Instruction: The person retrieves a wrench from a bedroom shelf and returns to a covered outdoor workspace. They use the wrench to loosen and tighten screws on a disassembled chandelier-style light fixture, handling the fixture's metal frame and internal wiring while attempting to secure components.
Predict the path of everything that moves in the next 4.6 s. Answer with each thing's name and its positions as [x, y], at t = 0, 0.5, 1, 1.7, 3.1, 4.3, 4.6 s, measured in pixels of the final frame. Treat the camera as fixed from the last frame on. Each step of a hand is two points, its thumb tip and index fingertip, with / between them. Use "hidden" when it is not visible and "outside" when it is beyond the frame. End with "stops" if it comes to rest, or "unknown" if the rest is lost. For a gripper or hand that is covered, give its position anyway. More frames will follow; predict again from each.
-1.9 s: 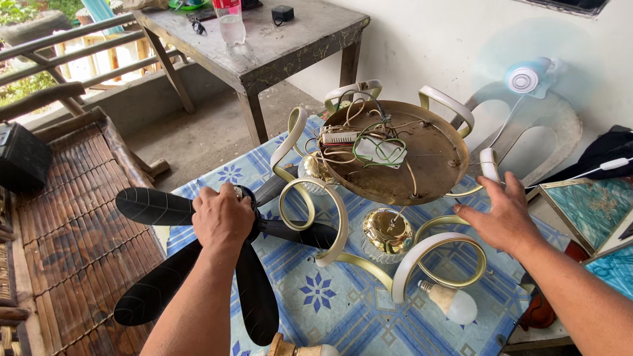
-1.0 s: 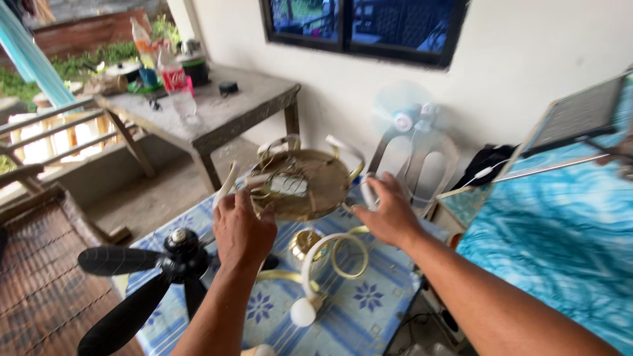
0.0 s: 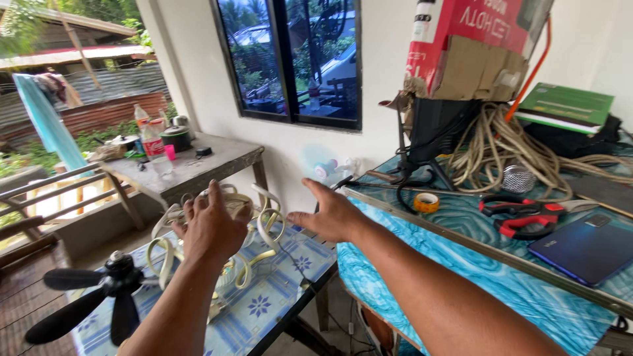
green book: [564, 106] [564, 106] [564, 106] [564, 106] [564, 106] [564, 74] [536, 93]
black cloth: [574, 138] [574, 138] [574, 138] [574, 138] [574, 138] [574, 138] [566, 117]
left hand: [248, 210]/[211, 181] [252, 201]/[225, 169] [290, 183]/[262, 142] [502, 166]/[458, 107] outside/[629, 79] [612, 136]/[600, 75] [557, 105]/[545, 85]
right hand: [290, 219]/[306, 179] [278, 214]/[302, 178] [285, 203]/[312, 166] [584, 175]/[606, 137] outside [585, 87]/[578, 63] [574, 131]/[553, 78]

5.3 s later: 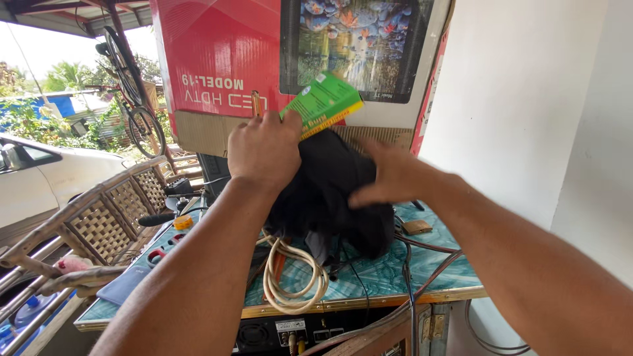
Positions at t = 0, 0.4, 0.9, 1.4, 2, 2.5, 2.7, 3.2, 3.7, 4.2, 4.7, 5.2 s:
green book: [321, 105] [322, 86] [277, 65] [329, 183] [328, 184] [337, 193] [335, 184] [325, 195] [326, 199] [315, 193] [309, 198] [297, 197]
black cloth: [331, 193] [318, 186] [299, 139] [366, 211] [352, 238] [372, 246] [367, 242] [352, 246] [356, 246] [344, 237] [338, 235] [347, 221]
left hand: [286, 136]/[285, 127] [283, 133]/[283, 119] [234, 119]/[234, 107] [305, 220]/[308, 203] [312, 248]/[323, 196] [334, 270]/[337, 207] [324, 254]/[335, 211] [325, 263]/[332, 220] [330, 265]/[336, 228] [298, 242]/[311, 214] [307, 279]/[307, 216] [329, 281]/[324, 207]
right hand: [356, 204]/[359, 139] [340, 197]/[350, 145] [346, 96]/[346, 67] [376, 224]/[376, 167] [345, 188]/[357, 165] [365, 195]/[369, 193] [364, 202]/[379, 183] [363, 225]/[373, 194] [369, 216]/[376, 193] [378, 254]/[377, 210] [376, 273]/[365, 227] [455, 214]/[443, 199]

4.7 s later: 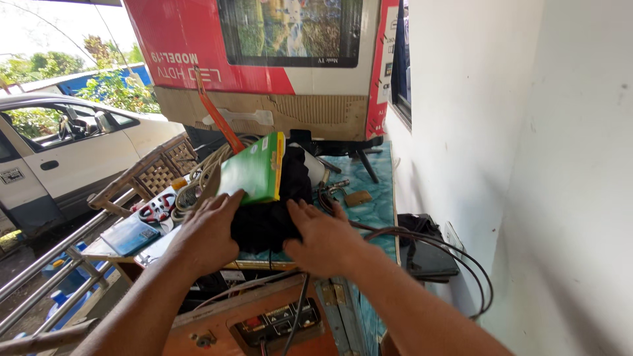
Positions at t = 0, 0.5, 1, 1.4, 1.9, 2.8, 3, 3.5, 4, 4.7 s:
green book: [252, 170] [239, 169] [239, 169] [239, 169] [239, 169] [239, 169] [239, 169] hidden hidden hidden
black cloth: [275, 206] [283, 194] [283, 194] [283, 194] [283, 194] [283, 194] [283, 194] hidden hidden hidden
left hand: [230, 243]/[240, 187] [237, 247]/[242, 181] [278, 242]/[298, 196] [243, 235]/[236, 187] outside/[66, 310] outside unknown
right hand: [287, 243]/[297, 200] [386, 192]/[388, 175] [351, 223]/[349, 201] [346, 208]/[352, 182] [233, 306]/[259, 259] outside unknown

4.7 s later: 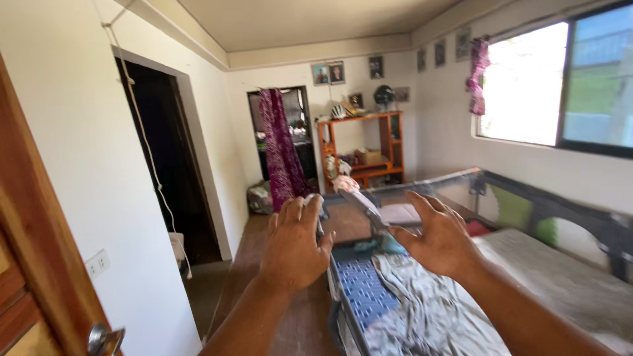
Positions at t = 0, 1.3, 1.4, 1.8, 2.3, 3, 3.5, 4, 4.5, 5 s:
left hand: [329, 232]/[314, 192] [348, 152]/[346, 136] [339, 147]/[337, 132] [307, 139]/[306, 128] [294, 131]/[292, 123] [295, 124]/[294, 118] [310, 121]/[309, 116] [320, 119]/[320, 114] [329, 119]/[330, 114] [330, 118]/[331, 117]
right hand: [395, 232]/[411, 193] [364, 151]/[378, 138] [355, 148]/[368, 136] [327, 144]/[338, 133] [312, 133]/[320, 124] [308, 124]/[314, 119] [322, 120]/[326, 115] [328, 118]/[330, 115] [335, 119]/[336, 117] [334, 119]/[335, 119]

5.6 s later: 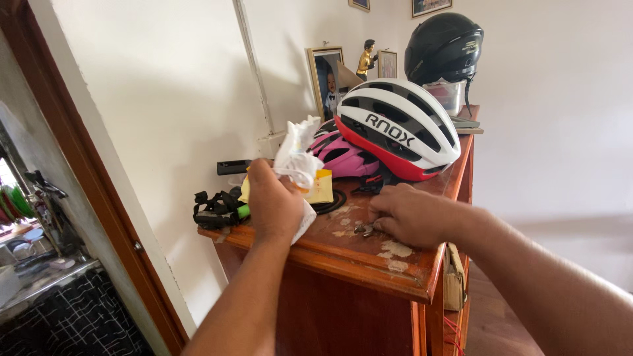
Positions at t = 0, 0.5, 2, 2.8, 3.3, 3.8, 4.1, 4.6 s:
white diaper with tissue: [297, 158] [314, 178] [311, 182] [311, 182] hidden hidden hidden hidden
metal wrench: [366, 229] [376, 227] [411, 199] outside hidden hidden hidden hidden
left hand: [285, 174]/[272, 166] [320, 209]/[312, 183] [397, 203]/[396, 198] outside unknown
right hand: [376, 225]/[377, 224] [366, 249]/[358, 228] [428, 190]/[420, 182] outside unknown

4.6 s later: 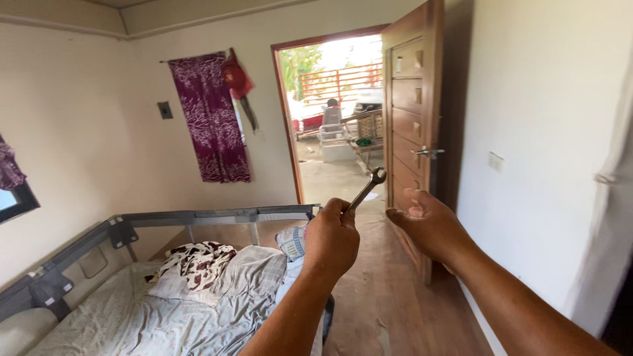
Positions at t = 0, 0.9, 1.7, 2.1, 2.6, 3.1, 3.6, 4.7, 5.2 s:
metal wrench: [364, 192] [363, 126] [347, 107] [356, 109] [348, 105] [351, 103] [367, 99] [412, 92] [434, 92]
left hand: [351, 212]/[350, 214] [361, 131]/[357, 136] [345, 110]/[342, 115] [350, 108]/[349, 107] [344, 103]/[341, 100] [347, 102]/[345, 100] [364, 97]/[363, 95] [410, 91]/[412, 88] [433, 91]/[436, 90]
right hand: [388, 216]/[406, 197] [379, 132]/[390, 124] [360, 114]/[369, 108] [361, 113]/[367, 106] [354, 109]/[359, 103] [359, 107]/[364, 103] [373, 101]/[378, 97] [415, 95]/[421, 91] [437, 96]/[443, 92]

